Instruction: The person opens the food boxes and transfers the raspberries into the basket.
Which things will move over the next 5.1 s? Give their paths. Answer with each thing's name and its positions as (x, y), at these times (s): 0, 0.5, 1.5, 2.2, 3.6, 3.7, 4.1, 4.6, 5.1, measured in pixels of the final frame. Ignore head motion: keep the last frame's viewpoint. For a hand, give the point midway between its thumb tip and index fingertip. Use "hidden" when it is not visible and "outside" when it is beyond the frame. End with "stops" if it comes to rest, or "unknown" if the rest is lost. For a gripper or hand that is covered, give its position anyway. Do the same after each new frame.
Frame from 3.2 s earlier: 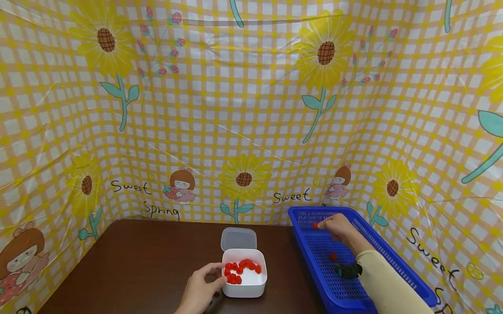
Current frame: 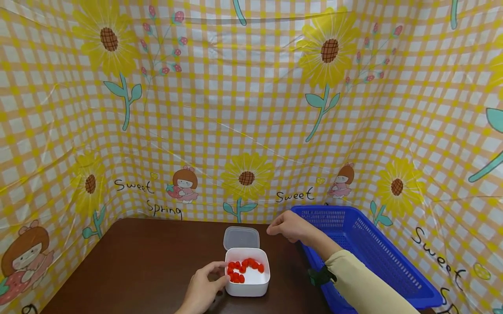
right hand: (281, 231) (257, 245) (246, 262) (252, 263) (251, 266) (251, 266) (251, 265) (249, 264) (251, 257)

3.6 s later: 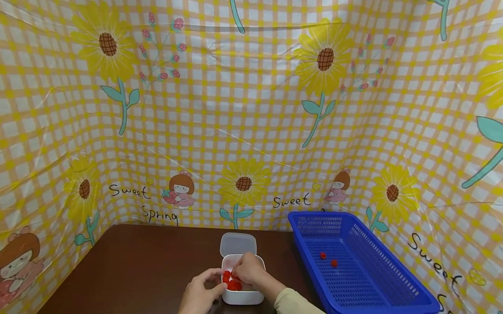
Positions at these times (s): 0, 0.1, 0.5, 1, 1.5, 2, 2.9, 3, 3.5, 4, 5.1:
red raspberry: hidden hidden hidden (230, 272) (234, 265) (238, 256) (256, 236) (258, 234) (271, 225) (292, 218) (322, 226)
right hand: (248, 273) (248, 272) (247, 272) (246, 271) (248, 264) (252, 255) (270, 236) (272, 234) (286, 224) (305, 218) (337, 227)

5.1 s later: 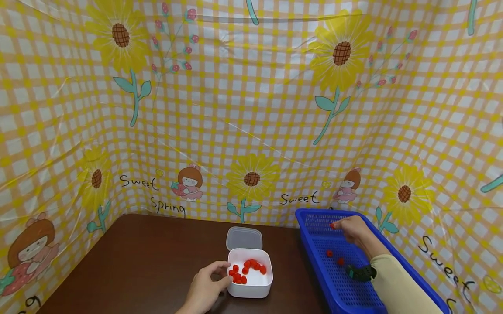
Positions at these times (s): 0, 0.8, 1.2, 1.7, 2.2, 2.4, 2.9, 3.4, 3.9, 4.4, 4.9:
red raspberry: (333, 226) (339, 240) (316, 240) stops
right hand: (345, 226) (353, 239) (353, 234) (321, 223) (297, 223) (288, 227) (275, 237) (264, 248) (252, 255) (247, 260) (247, 262)

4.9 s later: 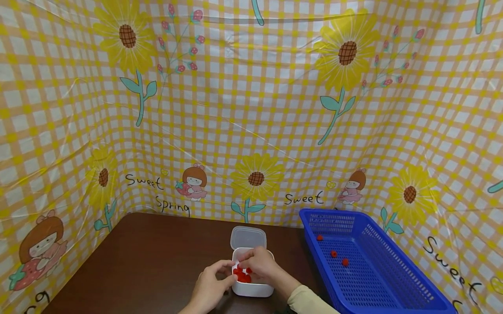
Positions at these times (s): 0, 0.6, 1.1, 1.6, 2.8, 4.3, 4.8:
red raspberry: (240, 269) (239, 267) (239, 267) (240, 268) (240, 267) (259, 244) (277, 231)
right hand: (252, 261) (254, 265) (254, 267) (255, 268) (256, 266) (272, 244) (291, 228)

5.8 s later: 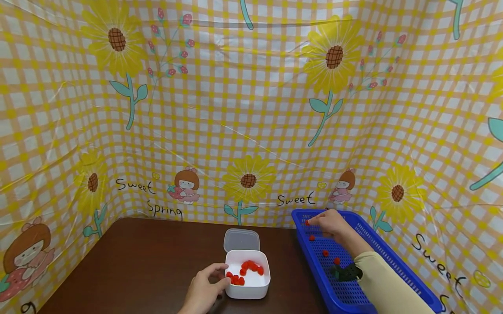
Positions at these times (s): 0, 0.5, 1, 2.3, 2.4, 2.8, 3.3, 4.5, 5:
red raspberry: (307, 223) (322, 229) (329, 237) (336, 254) stops
right hand: (319, 221) (339, 228) (346, 234) (352, 239) (350, 237) (330, 232) (307, 228) (269, 249) (263, 260)

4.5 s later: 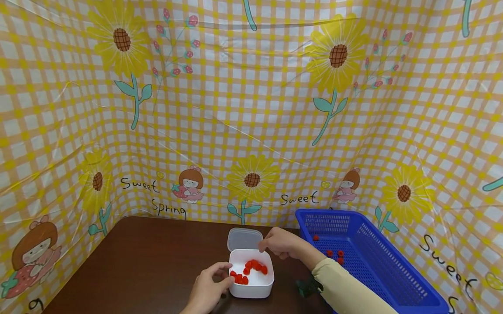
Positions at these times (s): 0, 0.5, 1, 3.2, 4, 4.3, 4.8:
right hand: (273, 249) (267, 259) (263, 263) unknown

